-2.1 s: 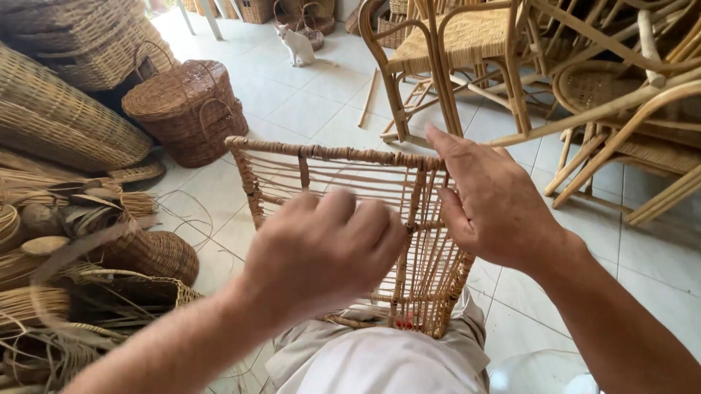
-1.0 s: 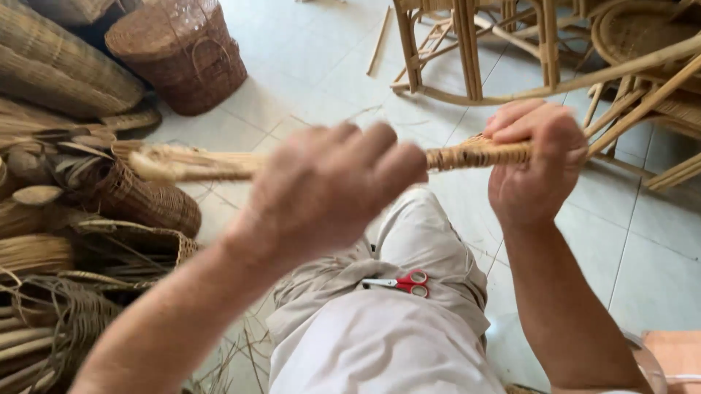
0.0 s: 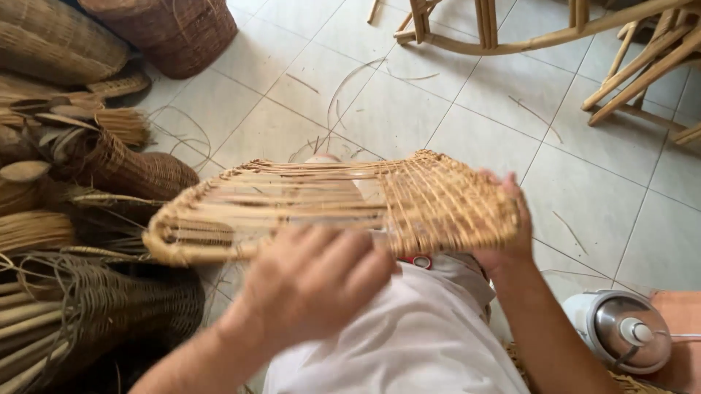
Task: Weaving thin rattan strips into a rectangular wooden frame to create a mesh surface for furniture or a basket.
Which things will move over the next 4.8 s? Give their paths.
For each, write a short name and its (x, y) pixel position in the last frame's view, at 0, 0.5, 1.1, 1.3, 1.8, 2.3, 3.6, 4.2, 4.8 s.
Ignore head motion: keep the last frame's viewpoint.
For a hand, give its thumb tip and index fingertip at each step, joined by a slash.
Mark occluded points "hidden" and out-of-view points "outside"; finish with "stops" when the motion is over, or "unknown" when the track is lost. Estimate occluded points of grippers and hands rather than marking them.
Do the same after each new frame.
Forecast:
rectangular woven rattan frame: (334, 206) (346, 220) (378, 192) (375, 196) (378, 186) (390, 199) (388, 182) (384, 187) (382, 188)
long thin rattan strip: hidden hidden (373, 277) (286, 271) (281, 208) (402, 235) (402, 229) (380, 277) (396, 260)
left hand: (390, 246)/(376, 246) (395, 292)/(387, 295) (361, 292)/(348, 288) (370, 297)/(366, 294) (380, 213)/(374, 216) (402, 217)/(382, 222) (397, 220)/(383, 224) (359, 307)/(353, 301) (391, 272)/(393, 269)
right hand: (500, 181)/(492, 169) (492, 207)/(449, 198) (475, 219)/(454, 190) (460, 224)/(480, 168) (404, 267)/(403, 242) (422, 255)/(418, 250) (434, 239)/(429, 242) (431, 233)/(425, 228) (428, 229)/(424, 231)

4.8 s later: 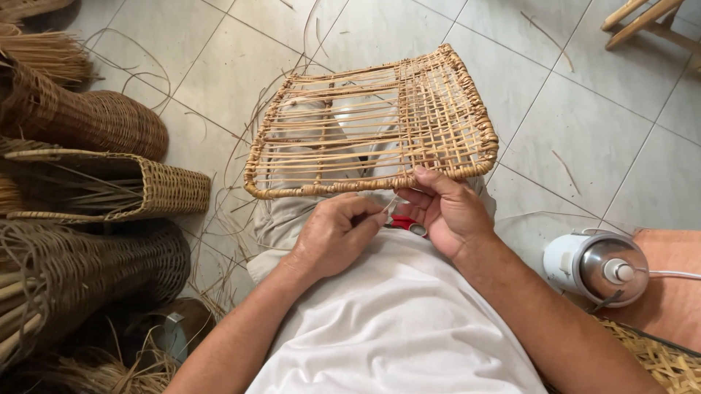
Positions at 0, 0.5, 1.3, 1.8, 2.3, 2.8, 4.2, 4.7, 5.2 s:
long thin rattan strip: (389, 208) (379, 202) (385, 210) hidden hidden hidden hidden hidden (277, 250)
left hand: (383, 221)/(386, 217) (365, 216)/(378, 215) (383, 228)/(368, 231) (391, 194)/(381, 190) (396, 198)/(386, 198) (403, 188)/(392, 188) unknown
right hand: (423, 171)/(419, 173) (407, 171)/(408, 172) (409, 183)/(408, 183) (424, 183)/(414, 185) (424, 198)/(414, 194) (424, 195)/(410, 198) (416, 186)/(414, 198) stops

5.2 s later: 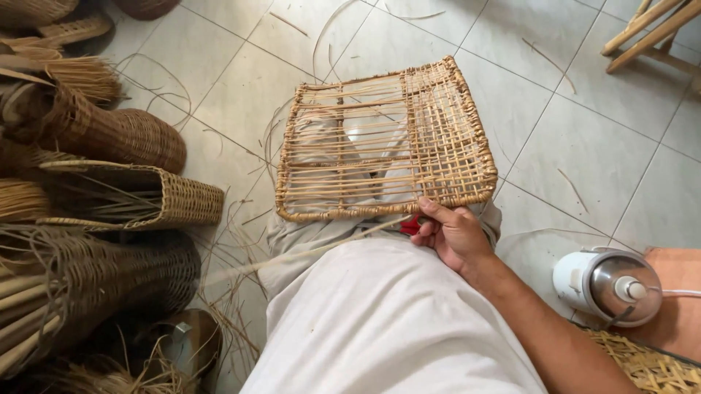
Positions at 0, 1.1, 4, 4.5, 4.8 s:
long thin rattan strip: (296, 254) (358, 240) hidden hidden (371, 242)
left hand: (143, 297)/(159, 253) (371, 205)/(366, 205) unknown

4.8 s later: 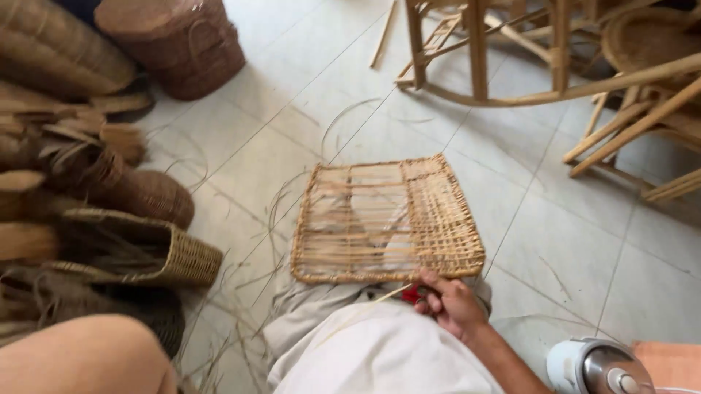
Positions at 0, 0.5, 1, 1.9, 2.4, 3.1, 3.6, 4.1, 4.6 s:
long thin rattan strip: (367, 305) (390, 277) (404, 280) (255, 237) (246, 260) (435, 327) (467, 332) (453, 338) (430, 309)
right hand: (429, 273)/(418, 278) (424, 254)/(417, 263) (424, 256)/(416, 264) (424, 264)/(419, 266) (426, 266)/(415, 262) (423, 261)/(416, 268) (420, 266)/(416, 272) stops

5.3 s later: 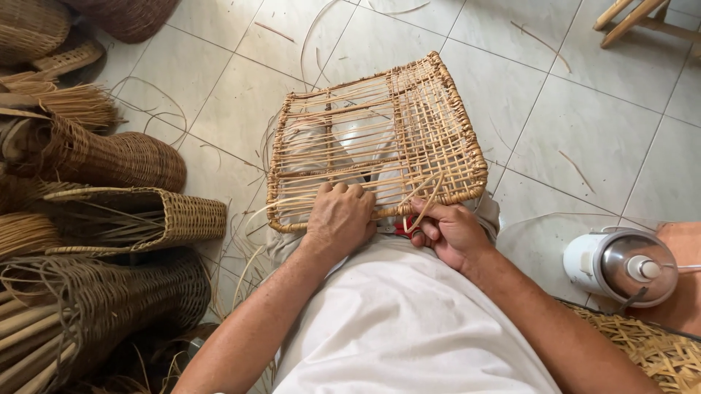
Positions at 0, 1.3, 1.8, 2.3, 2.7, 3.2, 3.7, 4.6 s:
long thin rattan strip: (425, 208) hidden (319, 273) (304, 265) (331, 227) (342, 243) (336, 281) (347, 239)
right hand: (415, 199)/(417, 211) (417, 183)/(414, 191) (419, 190)/(416, 188) (419, 192)/(415, 191) (415, 193)/(412, 198) (417, 189)/(414, 193) (415, 197)/(411, 197) (412, 199)/(408, 204)

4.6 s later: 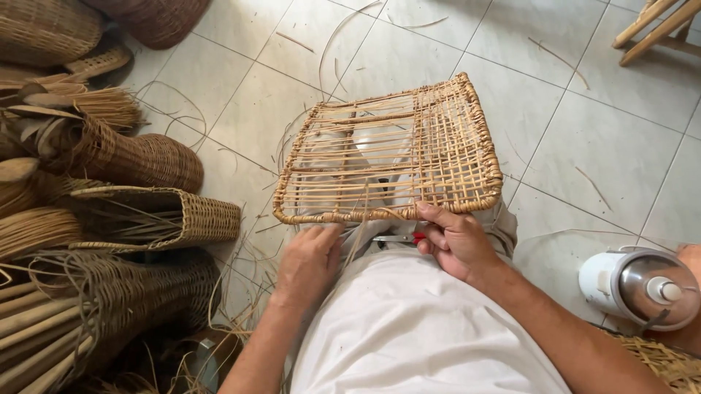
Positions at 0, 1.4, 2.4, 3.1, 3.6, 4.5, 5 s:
long thin rattan strip: (357, 241) (347, 267) (299, 287) (245, 311) (294, 284) (435, 206) (416, 228)
left hand: (342, 242)/(345, 230) (223, 275)/(213, 252) (293, 221)/(297, 202) (255, 263)/(259, 267) (208, 304)/(192, 286) (397, 217)/(407, 204) (390, 244)/(400, 237)
right hand: (423, 203)/(419, 207) (428, 195)/(424, 198) (433, 194)/(429, 189) (439, 182)/(436, 181) (436, 179)/(432, 183) (452, 198)/(444, 198) (438, 229)/(434, 221)

